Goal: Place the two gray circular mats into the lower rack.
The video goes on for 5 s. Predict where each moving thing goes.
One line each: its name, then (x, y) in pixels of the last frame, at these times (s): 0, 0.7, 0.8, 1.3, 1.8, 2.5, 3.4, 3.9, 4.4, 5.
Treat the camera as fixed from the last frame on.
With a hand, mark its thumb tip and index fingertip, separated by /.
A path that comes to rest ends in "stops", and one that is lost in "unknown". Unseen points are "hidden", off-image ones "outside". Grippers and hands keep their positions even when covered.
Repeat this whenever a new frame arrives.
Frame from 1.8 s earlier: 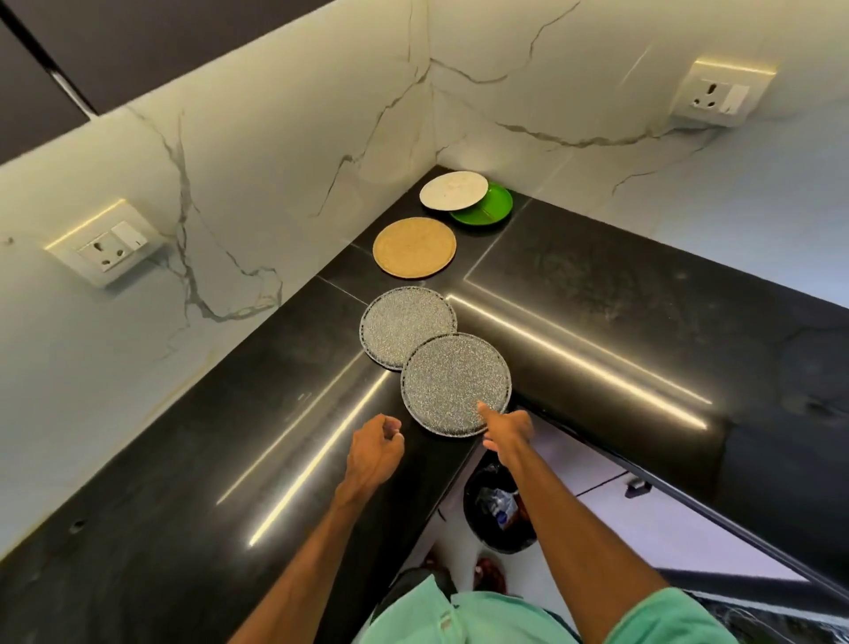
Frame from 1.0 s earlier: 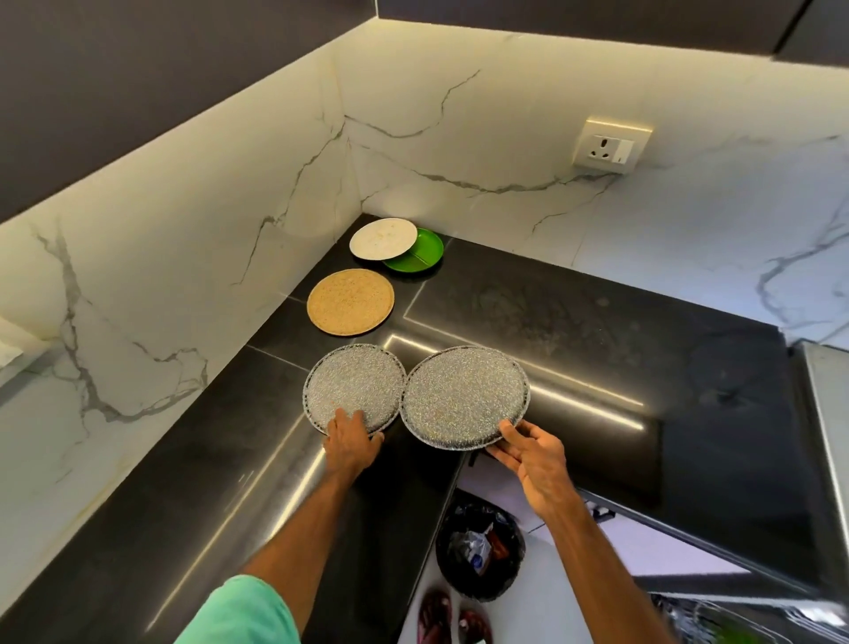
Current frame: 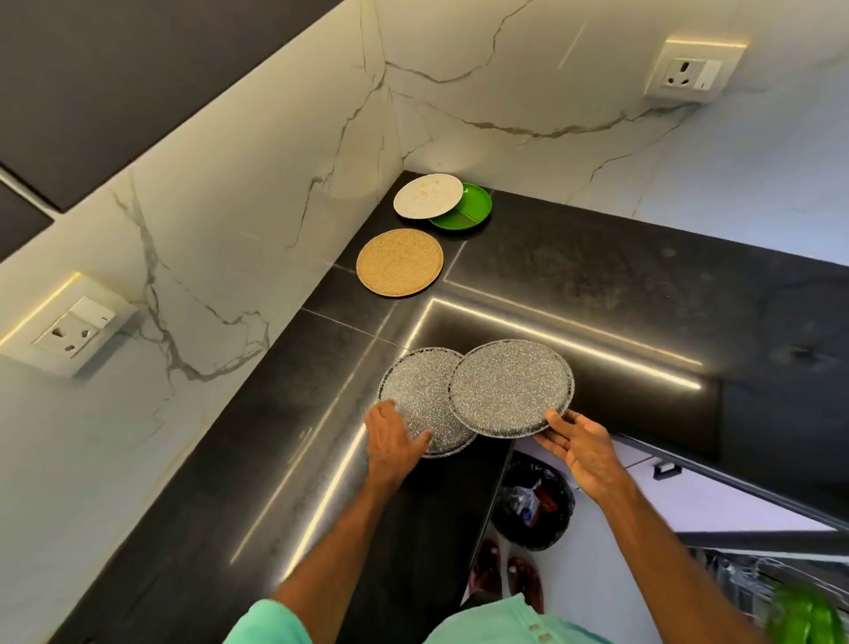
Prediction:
gray speckled round plate: (511, 388) (472, 376) (480, 379) (642, 462) outside outside outside outside outside outside
gray speckled round plate: (426, 400) (431, 406) (436, 408) (525, 432) outside outside outside outside outside outside
left hand: (431, 429)/(393, 410) (417, 404)/(405, 410) (416, 404)/(413, 404) (496, 444)/(495, 436) outside outside outside outside outside outside
right hand: (548, 414)/(547, 409) (500, 420)/(499, 415) (510, 418)/(509, 412) (662, 521)/(667, 507) outside outside outside outside outside outside

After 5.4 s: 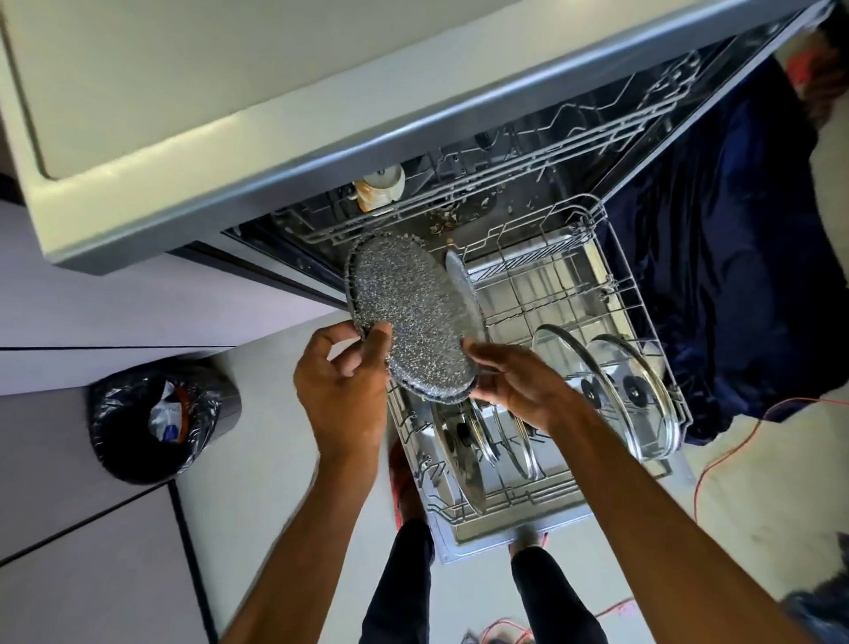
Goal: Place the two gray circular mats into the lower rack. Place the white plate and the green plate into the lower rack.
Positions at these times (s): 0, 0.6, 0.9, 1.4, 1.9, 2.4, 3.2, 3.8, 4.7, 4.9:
gray speckled round plate: (413, 316) (543, 260) (522, 270) (517, 278) (487, 280) (459, 300) (465, 316) stops
left hand: (385, 328)/(366, 334) (466, 339)/(455, 317) (468, 355)/(457, 319) (467, 367)/(459, 327) (467, 366)/(458, 328) (462, 367)/(451, 329) (431, 396)/(434, 359) outside unknown
right hand: (468, 356)/(459, 358) (582, 272)/(586, 248) (537, 267)/(555, 240) (549, 279)/(551, 254) (506, 293)/(504, 270) (454, 303)/(463, 277) (496, 355)/(492, 354) outside unknown

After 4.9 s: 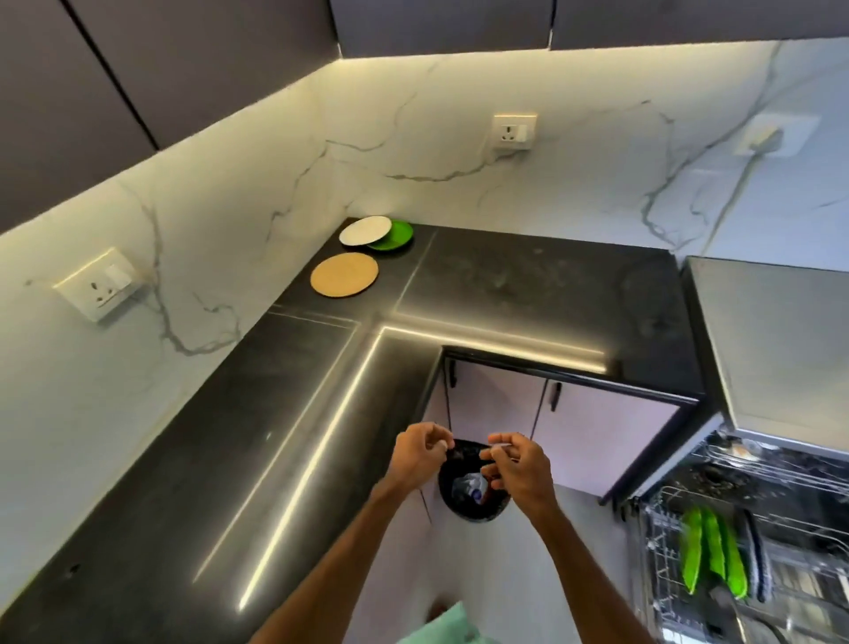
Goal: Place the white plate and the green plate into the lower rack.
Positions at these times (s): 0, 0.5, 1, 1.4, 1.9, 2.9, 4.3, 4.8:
white plate: (365, 231) (365, 231) (365, 231) (365, 231) (365, 231) (364, 231) (419, 268) (509, 353)
round green plate: (393, 236) (393, 236) (393, 236) (393, 236) (393, 236) (392, 239) (453, 292) (583, 360)
left hand: (439, 450)/(451, 448) (376, 404)/(386, 401) (395, 355)/(403, 350) (385, 331)/(391, 328) (376, 294)/(365, 288) (364, 249)/(359, 237) (403, 269)/(412, 256) (485, 353)/(472, 352)
right hand: (498, 450)/(492, 445) (442, 372)/(436, 366) (456, 306)/(448, 301) (445, 271)/(441, 269) (409, 265)/(409, 268) (399, 249)/(396, 257) (467, 307)/(462, 313) (595, 385)/(592, 386)

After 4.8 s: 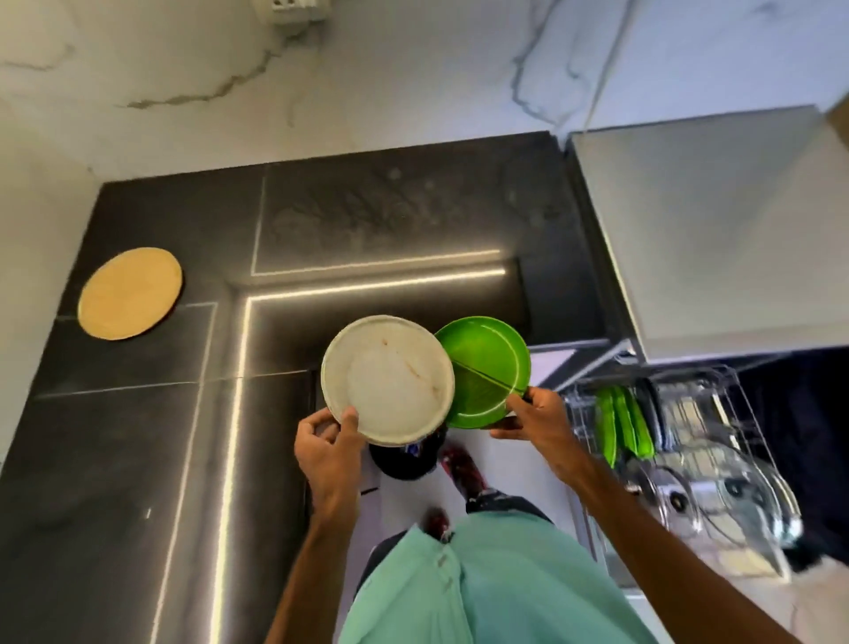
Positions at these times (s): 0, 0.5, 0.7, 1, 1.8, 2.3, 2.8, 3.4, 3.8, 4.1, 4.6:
white plate: (387, 380) (539, 540) (618, 590) (702, 583) (718, 419) (697, 403) (688, 400) (698, 394) (686, 393) (687, 390) (689, 397)
round green plate: (480, 372) (686, 598) outside outside (841, 413) (754, 397) (737, 397) (740, 397) (738, 390) (758, 388) (763, 386)
left hand: (352, 412)/(335, 412) (500, 569)/(488, 546) (576, 615)/(559, 588) (668, 605)/(639, 583) (698, 441)/(679, 434) (676, 422)/(664, 416) (670, 416)/(654, 410) (675, 413)/(666, 406) (666, 412)/(652, 404) stops
right hand: (502, 398)/(498, 402) (671, 585)/(659, 590) (746, 637)/(735, 641) outside (819, 443)/(826, 450) (723, 402)/(729, 401) (681, 404)/(695, 406) (695, 413)/(694, 412) (685, 412)/(685, 414) (720, 408)/(727, 410) (722, 396)/(728, 399)

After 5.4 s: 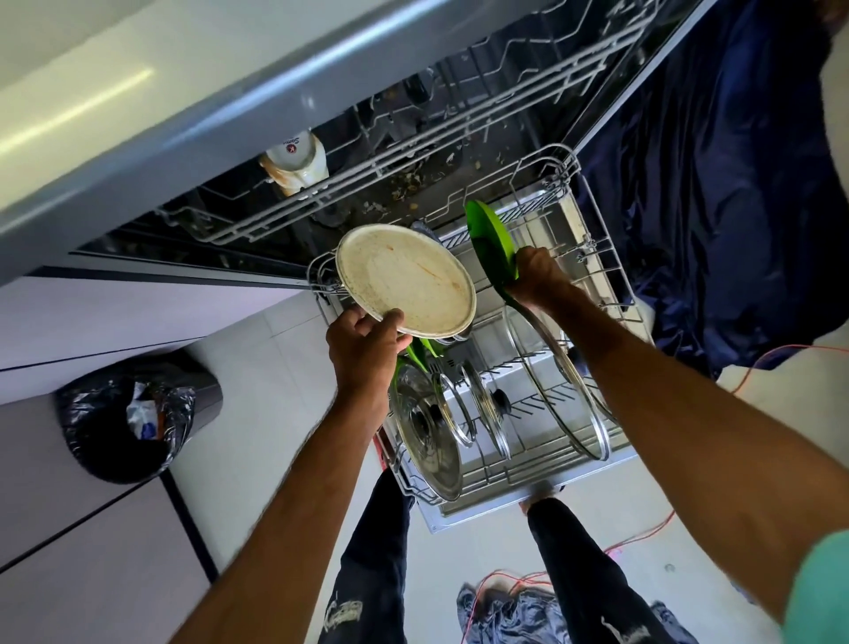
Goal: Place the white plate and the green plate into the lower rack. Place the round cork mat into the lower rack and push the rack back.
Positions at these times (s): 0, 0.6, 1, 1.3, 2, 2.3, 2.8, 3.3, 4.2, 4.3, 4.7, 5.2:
white plate: (406, 280) (420, 256) (503, 215) (550, 198) (507, 239) (541, 195) (527, 235) (525, 243) stops
left hand: (401, 317)/(385, 307) (409, 302)/(398, 287) (478, 257)/(471, 257) (484, 285)/(475, 258) (486, 305)/(476, 266) (478, 308)/(474, 274) (477, 306)/(473, 276) (452, 337)/(453, 307) outside outside unknown
right hand: (510, 276)/(523, 263) (494, 247)/(517, 259) (551, 241)/(553, 221) (592, 211)/(588, 198) (543, 248)/(535, 229) (574, 214)/(574, 203) (558, 246)/(560, 231) (577, 292)/(584, 265) outside outside unknown

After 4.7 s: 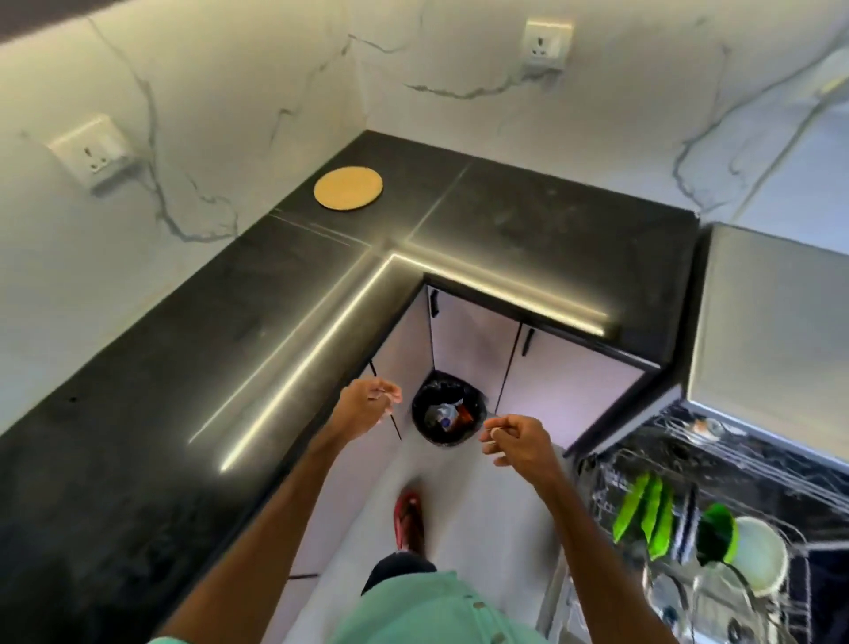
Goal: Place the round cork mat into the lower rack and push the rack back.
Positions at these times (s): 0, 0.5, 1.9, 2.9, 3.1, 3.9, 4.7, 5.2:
round cork mat: (348, 187) (348, 187) (348, 187) (350, 190) (378, 204) (556, 331) (769, 641) outside
left hand: (379, 403)/(398, 400) (351, 295)/(363, 294) unknown
right hand: (495, 434)/(487, 432) (429, 304)/(422, 304) unknown

